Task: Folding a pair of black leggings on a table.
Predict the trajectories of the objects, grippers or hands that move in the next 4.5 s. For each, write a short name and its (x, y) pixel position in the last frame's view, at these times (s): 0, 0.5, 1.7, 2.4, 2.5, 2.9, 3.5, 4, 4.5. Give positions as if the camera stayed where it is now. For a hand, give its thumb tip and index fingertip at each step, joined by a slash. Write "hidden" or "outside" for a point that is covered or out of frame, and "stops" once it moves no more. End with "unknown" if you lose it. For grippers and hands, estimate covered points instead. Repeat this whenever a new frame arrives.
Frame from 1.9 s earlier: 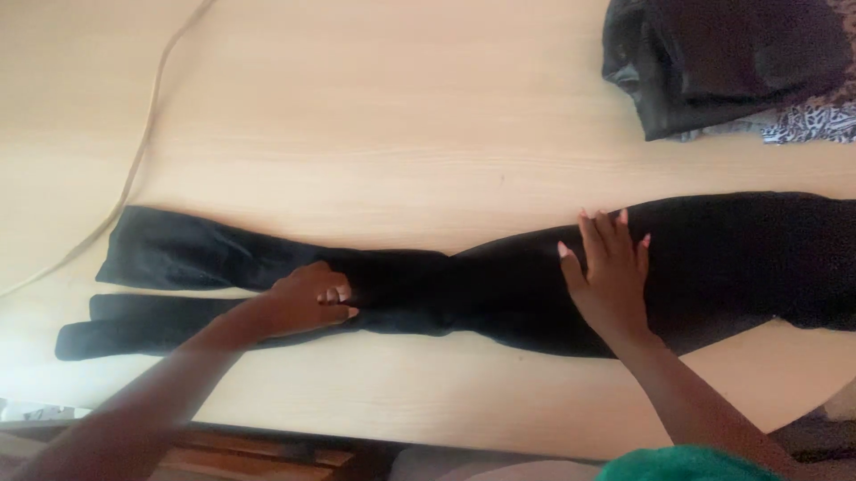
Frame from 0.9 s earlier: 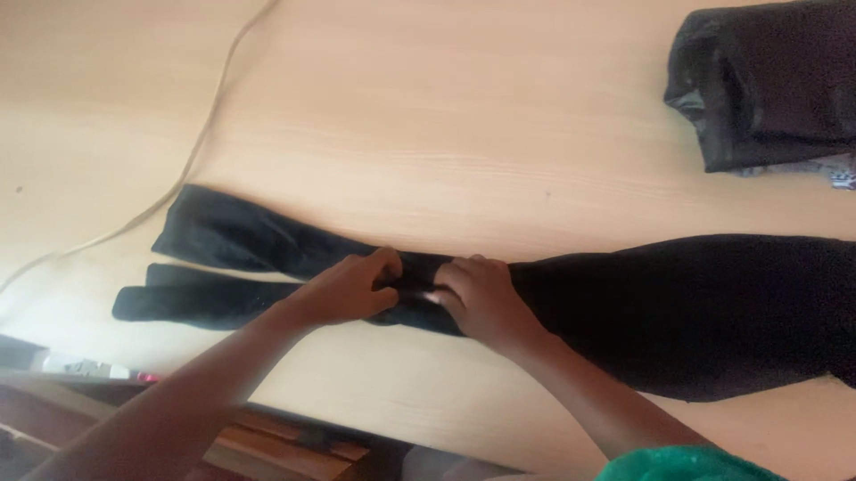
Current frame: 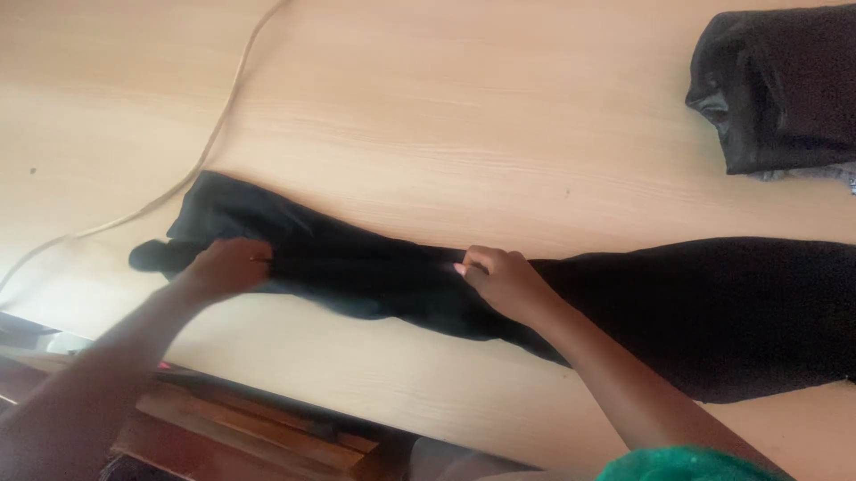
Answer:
black leggings: (535, 321) (534, 328) (546, 325) (540, 313) (540, 313) (539, 319) (537, 317) (528, 296) (530, 296)
left hand: (260, 265)/(266, 258) (272, 251)/(235, 248) (159, 184)/(161, 213) (142, 176)/(178, 174) (142, 184)/(170, 182) (178, 199)/(168, 212) (169, 212)/(175, 207) (156, 221)/(171, 204) (205, 222)/(223, 218)
right hand: (458, 268)/(474, 286) (465, 274)/(482, 291) (495, 271)/(518, 288) (502, 264)/(504, 267) (503, 260)/(500, 262) (495, 264)/(508, 273) (496, 250)/(510, 258) (475, 252)/(500, 234) (417, 309)/(434, 246)

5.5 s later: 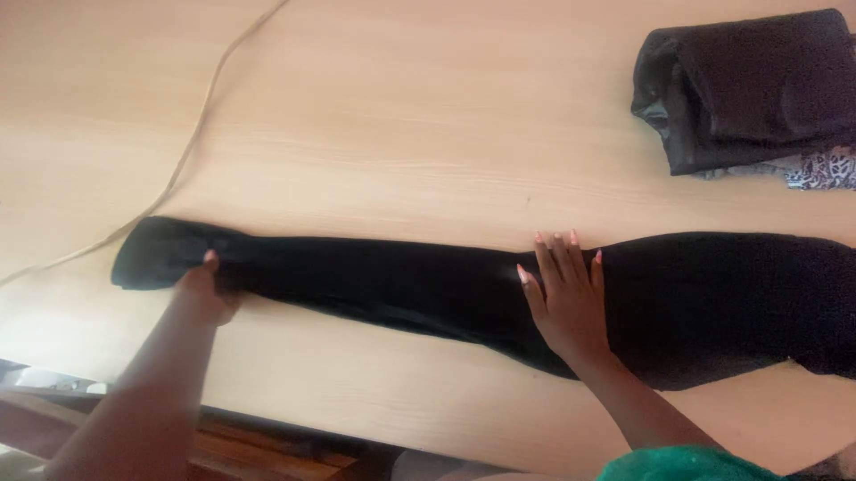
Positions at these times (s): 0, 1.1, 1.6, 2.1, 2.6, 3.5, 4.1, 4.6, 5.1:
black leggings: (515, 301) (517, 275) (569, 285) (615, 289) (602, 289) (612, 284) (616, 283) (622, 291) (622, 293)
left hand: (211, 254)/(224, 254) (624, 254)/(608, 203) (739, 351)/(722, 261) (747, 326)/(754, 253) (751, 318)/(757, 254) (789, 315)/(759, 258) (781, 324)/(753, 256) (759, 326)/(731, 262) (619, 314)/(603, 261)
right hand: (525, 278)/(542, 237) (673, 259)/(669, 254) (730, 300)/(717, 315) (854, 274)/outside (815, 325)/(839, 356) outside outside (760, 289)/(779, 241) (755, 288)/(782, 244)

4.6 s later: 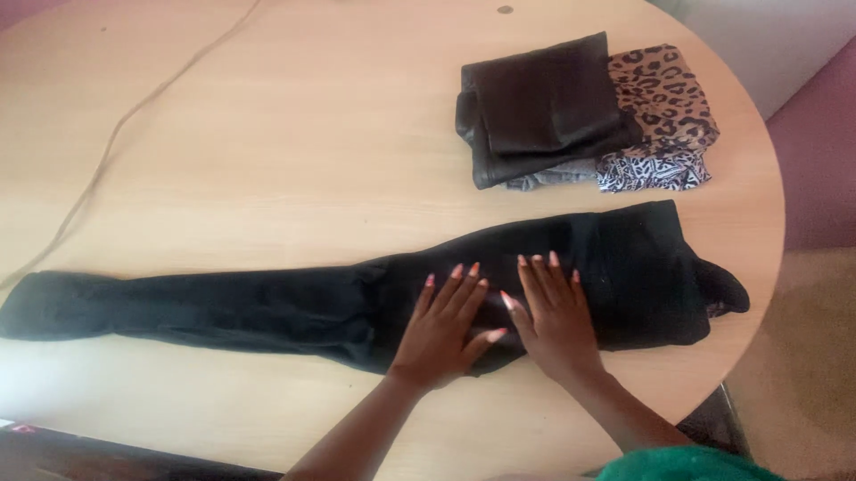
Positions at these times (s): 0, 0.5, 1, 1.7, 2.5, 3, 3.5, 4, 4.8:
black leggings: (381, 314) (395, 316) (367, 320) (334, 310) (333, 310) (318, 306) (322, 309) (353, 311) (354, 309)
left hand: (498, 337)/(482, 281) (391, 335)/(378, 289) (267, 317)/(249, 276) (76, 295)/outside (73, 283)/(86, 276) (128, 293)/(128, 256) (197, 322)/(183, 262) (199, 305)/(183, 263) (184, 289)/(142, 267)
right hand: (509, 303)/(523, 259) (512, 302)/(529, 261) (519, 285)/(535, 258) (229, 320)/(230, 275) (159, 356)/(152, 305) (179, 292)/(204, 275) (187, 273)/(211, 267) (251, 301)/(265, 283) (196, 351)/(199, 300)

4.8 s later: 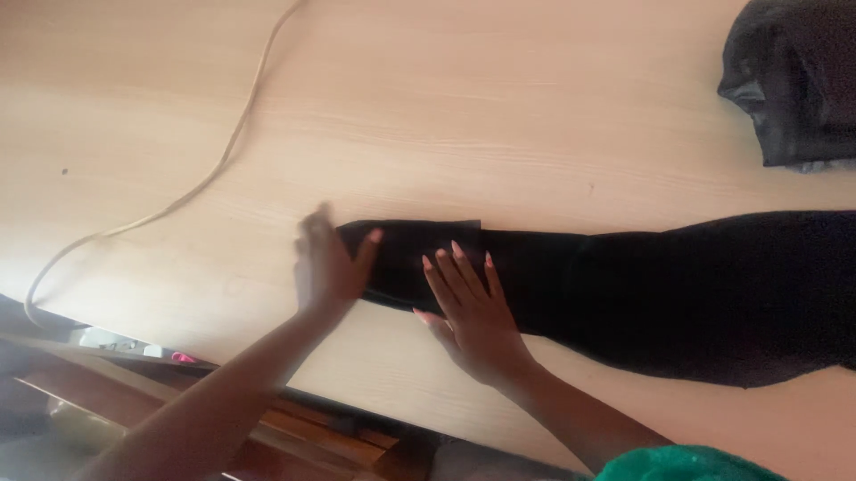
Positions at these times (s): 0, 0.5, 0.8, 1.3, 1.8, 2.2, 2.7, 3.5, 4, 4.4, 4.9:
black leggings: (622, 298) (641, 308) (737, 311) (790, 299) (796, 302) (821, 313) (818, 310) (853, 313) outside outside outside
left hand: (385, 241)/(331, 208) (378, 228)/(374, 235) (485, 223)/(469, 223) (543, 217)/(531, 213) (605, 286)/(570, 238) (604, 290)/(572, 241) (593, 291)/(555, 244) (631, 261)/(603, 268) (792, 262)/(693, 249) (800, 243)/(765, 243) (823, 302)/(784, 237)
right hand: (422, 319)/(428, 262) (439, 298)/(446, 254) (517, 249)/(492, 236) (616, 259)/(582, 243) (654, 271)/(632, 263) (691, 272)/(705, 254) (635, 332)/(654, 274) (655, 306)/(660, 256) (786, 247)/(728, 224) (786, 265)/(744, 248) (827, 263)/(787, 249)

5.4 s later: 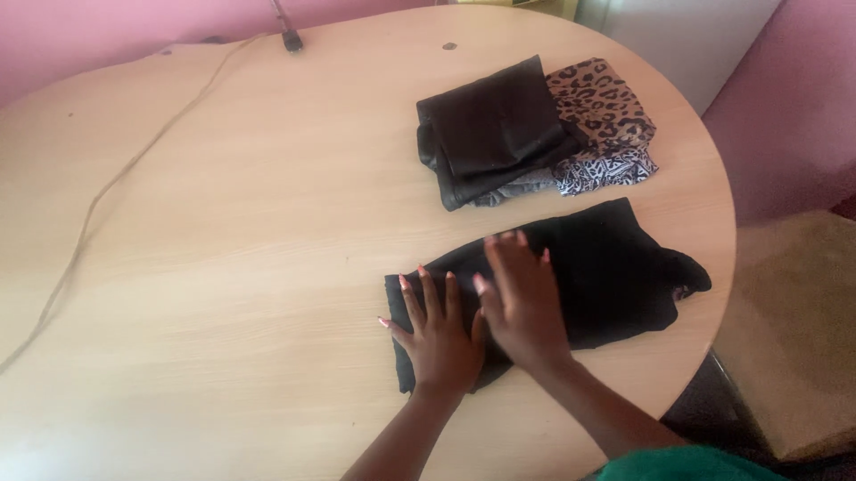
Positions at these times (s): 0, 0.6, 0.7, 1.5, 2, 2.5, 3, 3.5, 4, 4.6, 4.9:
black leggings: (548, 283) (550, 292) (549, 291) (502, 305) (512, 287) (527, 304) (533, 312) (540, 310) (516, 317) (429, 295) (411, 275)
left hand: (481, 310)/(446, 273) (428, 297)/(392, 299) (424, 296)/(425, 307) (466, 262)/(438, 264) (503, 279)/(479, 248) (526, 310)/(506, 293) (545, 329)/(525, 295) (560, 337)/(539, 291) (487, 299)/(442, 299) (401, 283)/(370, 289) (385, 266)/(359, 272)
right hand: (486, 283)/(499, 245) (489, 305)/(493, 264) (488, 305)/(492, 264) (497, 312)/(491, 291) (529, 309)/(536, 288) (592, 245)/(550, 283) (554, 286)/(553, 288) (551, 278)/(552, 242) (539, 277)/(542, 249) (391, 341)/(402, 278) (398, 340)/(381, 278)

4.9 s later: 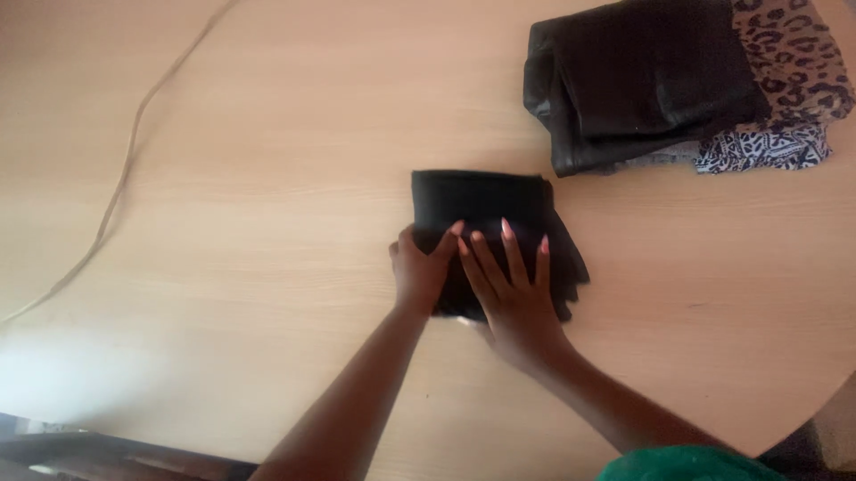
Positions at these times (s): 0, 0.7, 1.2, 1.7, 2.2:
black leggings: (492, 244) (471, 148) (470, 135) (468, 133) (465, 129)
left hand: (461, 230)/(425, 230) (472, 191)/(442, 152) (482, 184)/(443, 138) (480, 186)/(438, 142) (480, 184)/(441, 150)
right hand: (471, 317)/(464, 248) (457, 207)/(446, 156) (453, 193)/(448, 139) (460, 206)/(450, 144) (467, 220)/(461, 155)

